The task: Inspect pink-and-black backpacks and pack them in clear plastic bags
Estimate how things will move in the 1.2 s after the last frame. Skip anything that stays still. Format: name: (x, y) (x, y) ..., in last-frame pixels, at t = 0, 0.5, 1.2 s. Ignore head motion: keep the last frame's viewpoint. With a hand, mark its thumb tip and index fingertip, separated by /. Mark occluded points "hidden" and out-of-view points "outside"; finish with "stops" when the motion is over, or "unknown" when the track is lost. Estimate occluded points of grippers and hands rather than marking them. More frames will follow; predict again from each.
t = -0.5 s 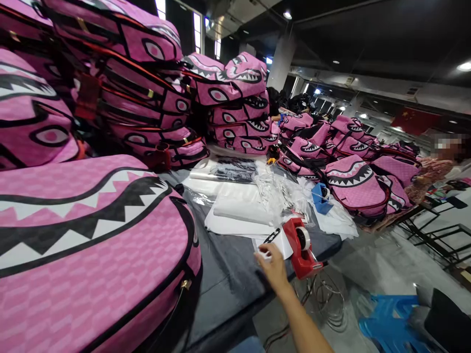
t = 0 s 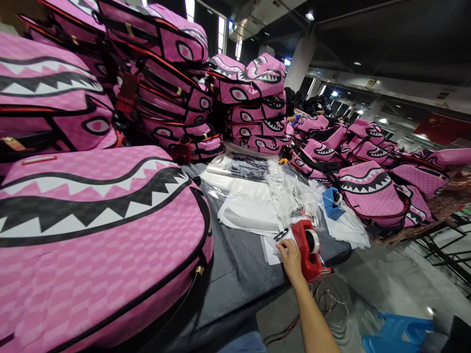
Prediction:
small white tissue sheet: (277, 247) (238, 283) (177, 349)
right hand: (278, 241)/(278, 248) (236, 320)/(236, 319) outside/(165, 349)

